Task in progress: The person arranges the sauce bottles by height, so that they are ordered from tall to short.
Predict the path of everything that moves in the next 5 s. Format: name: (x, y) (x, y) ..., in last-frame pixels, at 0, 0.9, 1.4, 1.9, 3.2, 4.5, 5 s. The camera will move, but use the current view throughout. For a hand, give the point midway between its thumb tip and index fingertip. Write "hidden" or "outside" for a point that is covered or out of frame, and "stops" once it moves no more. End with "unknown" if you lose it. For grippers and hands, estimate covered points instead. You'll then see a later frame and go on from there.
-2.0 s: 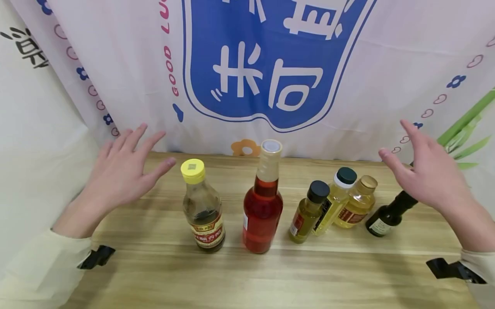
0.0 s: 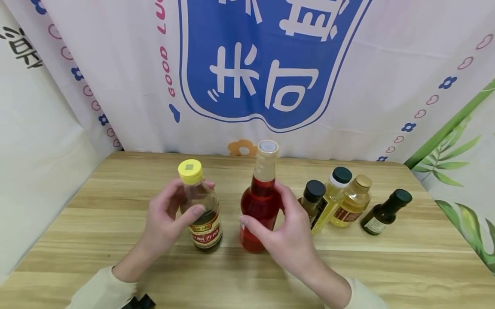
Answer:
tall red bottle with cream cap: (261, 207) (260, 207) (261, 207) (260, 207) (258, 205) (235, 166) (230, 159)
left hand: (197, 193) (198, 199) (197, 200) (198, 201) (199, 202) (195, 204) (194, 203)
right hand: (245, 198) (249, 203) (249, 205) (249, 206) (244, 202) (221, 164) (217, 154)

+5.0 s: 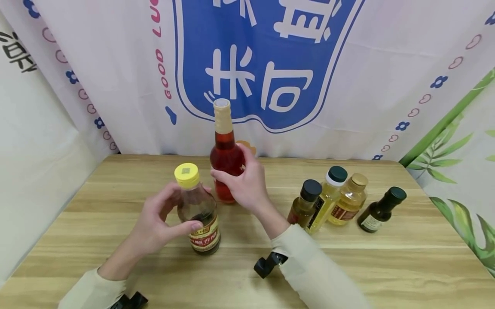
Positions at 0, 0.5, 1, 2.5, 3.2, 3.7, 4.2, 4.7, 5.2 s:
tall red bottle with cream cap: (227, 160) (215, 148) (209, 143) (199, 136) stops
right hand: (214, 156) (204, 146) (201, 141) (192, 137) (191, 137) (190, 138) (189, 138) (190, 139) (199, 127)

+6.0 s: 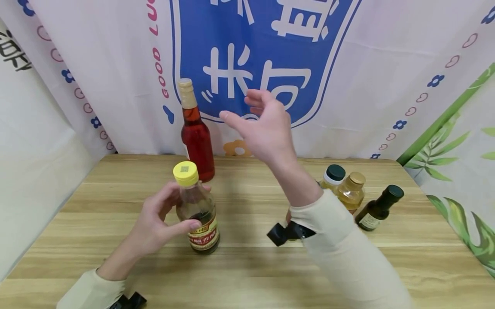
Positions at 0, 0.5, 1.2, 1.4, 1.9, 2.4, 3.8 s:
slim oil bottle with green and white cap: (330, 184) (330, 184) (330, 184) (324, 198) stops
right hand: (230, 102) (294, 121) (319, 172) (318, 182) (317, 188) stops

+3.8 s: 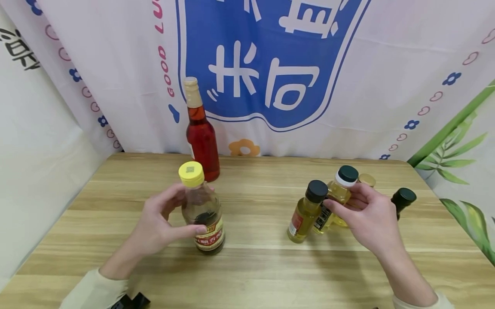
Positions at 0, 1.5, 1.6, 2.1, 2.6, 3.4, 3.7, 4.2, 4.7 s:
vinegar bottle with yellow cap: (202, 212) (233, 149) (234, 147) (238, 143) stops
left hand: (196, 206) (229, 138) (230, 136) (234, 131) stops

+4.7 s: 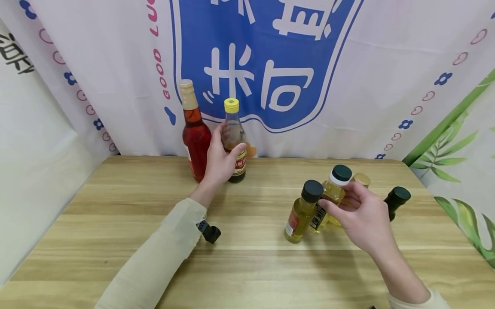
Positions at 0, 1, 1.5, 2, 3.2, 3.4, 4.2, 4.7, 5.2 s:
slim oil bottle with green and white cap: (330, 198) (330, 199) (330, 198) (330, 198) (330, 198) (330, 198) (326, 191) (306, 161) (285, 146)
left hand: (228, 132) (226, 131) (245, 155) (290, 198) (301, 209) (300, 210) (296, 213) stops
right hand: (319, 193) (319, 194) (319, 193) (319, 194) (319, 194) (319, 194) (316, 187) (296, 156) (276, 141)

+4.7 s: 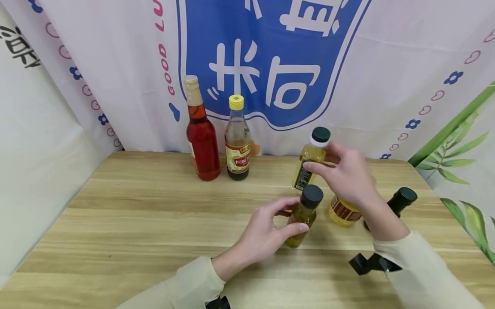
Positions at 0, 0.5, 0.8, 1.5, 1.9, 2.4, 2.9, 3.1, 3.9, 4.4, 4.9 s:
slim oil bottle with green and white cap: (311, 160) (290, 145) (281, 145) (274, 147) stops
right hand: (301, 155) (281, 140) (273, 139) (266, 142) (265, 143) (266, 142) (266, 142) (266, 142) (267, 140) (286, 134) (339, 141)

